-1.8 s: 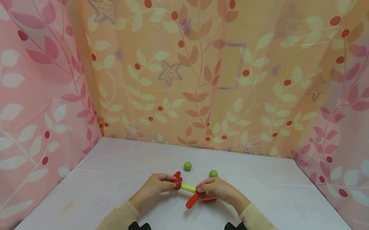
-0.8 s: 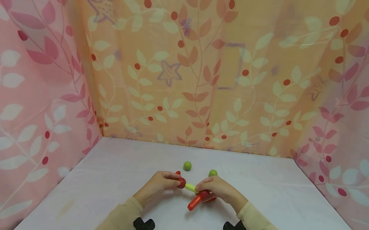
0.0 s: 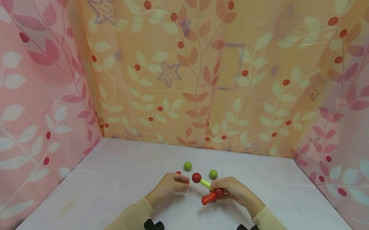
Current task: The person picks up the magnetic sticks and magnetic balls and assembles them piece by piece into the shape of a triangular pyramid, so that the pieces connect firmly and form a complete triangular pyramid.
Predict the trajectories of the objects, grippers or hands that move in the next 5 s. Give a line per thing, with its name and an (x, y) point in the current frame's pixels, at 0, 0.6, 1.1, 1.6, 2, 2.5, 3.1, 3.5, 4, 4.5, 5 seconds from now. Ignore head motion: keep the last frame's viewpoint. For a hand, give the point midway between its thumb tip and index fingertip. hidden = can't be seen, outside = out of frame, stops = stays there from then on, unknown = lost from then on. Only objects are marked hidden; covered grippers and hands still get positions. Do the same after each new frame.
magnetic assembly of yellow-green stick, two red balls and red stick: (206, 185) (219, 185) (221, 186) (222, 186) (222, 185) (214, 184) (207, 183) (206, 183) (205, 182) (203, 183) (202, 187)
red magnetic stick: (209, 199) (209, 199) (209, 199) (211, 199) (206, 197) (196, 190) (193, 186) (192, 185) (192, 184) (191, 184) (190, 187)
left hand: (188, 186) (201, 192) (206, 196) (209, 200) (204, 199) (194, 194) (192, 189) (191, 188) (192, 187) (191, 187) (189, 189)
right hand: (209, 187) (222, 189) (224, 189) (225, 189) (224, 189) (217, 187) (210, 186) (208, 186) (206, 185) (205, 186) (203, 191)

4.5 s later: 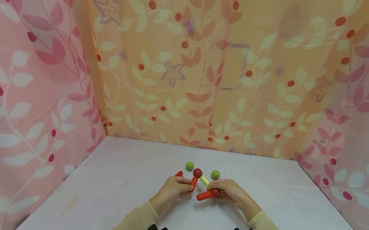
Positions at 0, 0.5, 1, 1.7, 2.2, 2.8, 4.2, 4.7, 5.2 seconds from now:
magnetic assembly of yellow-green stick, two red balls and red stick: (205, 183) (204, 187) (204, 189) (203, 191) stops
red magnetic stick: (193, 184) (192, 187) (192, 189) stops
left hand: (193, 187) (191, 189) (190, 191) (190, 193) (189, 188) (185, 165) (189, 166) stops
right hand: (207, 187) (205, 191) (206, 194) stops

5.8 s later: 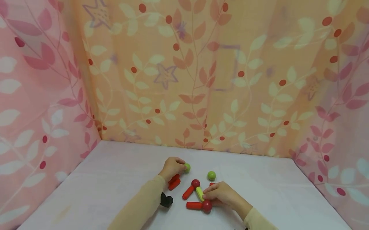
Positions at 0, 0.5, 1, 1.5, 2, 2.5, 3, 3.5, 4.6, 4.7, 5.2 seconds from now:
magnetic assembly of yellow-green stick, two red balls and red stick: (200, 194) (200, 196) (200, 197) (200, 198) (199, 198) (200, 200) (199, 202) (196, 205) (196, 207) (196, 207) (193, 209)
red magnetic stick: (189, 192) (189, 192) (189, 192) (189, 192) (187, 194) (188, 194) (191, 193) (193, 193) (196, 195) (196, 195) (198, 198)
green magnetic ball: (186, 167) (181, 174) (179, 182) (177, 186) (178, 188) (178, 188) (177, 188) (177, 185) (180, 184) (180, 184) (182, 182)
left hand: (186, 167) (181, 173) (178, 181) (176, 186) (176, 188) (176, 188) (175, 188) (176, 186) (179, 184) (179, 184) (181, 182)
right hand: (202, 198) (202, 200) (201, 202) (200, 189) (196, 185) (196, 187) (201, 192) (204, 198) (205, 200) (205, 201) (204, 206)

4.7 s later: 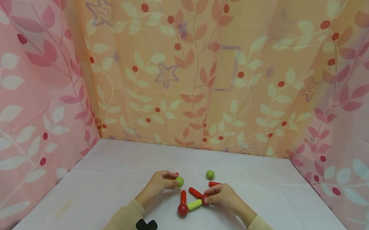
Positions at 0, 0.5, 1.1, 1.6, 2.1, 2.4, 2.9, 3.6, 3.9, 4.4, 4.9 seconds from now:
green magnetic ball: (179, 182) (182, 180) (186, 181) (187, 183) (188, 185) stops
left hand: (178, 182) (181, 181) (186, 182) (187, 183) (188, 185) (189, 184) (191, 186) (182, 197) (184, 200) (185, 202) (185, 198)
right hand: (204, 199) (203, 204) (195, 196) (195, 195) (196, 195) (196, 196) (194, 193) stops

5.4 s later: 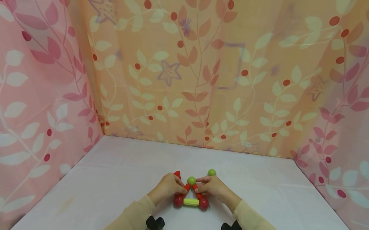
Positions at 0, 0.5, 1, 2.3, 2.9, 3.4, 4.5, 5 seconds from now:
red magnetic stick: (177, 173) (177, 173) (177, 173) (177, 173) (175, 175) (175, 175) (170, 177) (171, 174)
left hand: (185, 192) (184, 191) (181, 186) (172, 176) (172, 177) (171, 178) (167, 181) (168, 176)
right hand: (194, 187) (194, 186) (201, 181) (223, 175) (221, 179) (220, 184) (220, 188) (220, 188)

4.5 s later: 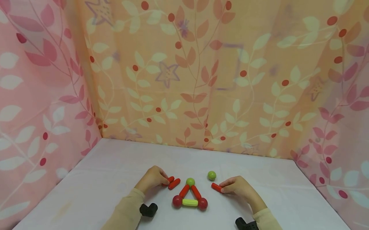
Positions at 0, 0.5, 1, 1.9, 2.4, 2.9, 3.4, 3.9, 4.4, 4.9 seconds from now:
red magnetic stick: (169, 180) (169, 177) (170, 177) (178, 184) (182, 188) stops
left hand: (166, 184) (167, 179) (168, 180) (175, 186) (179, 190) stops

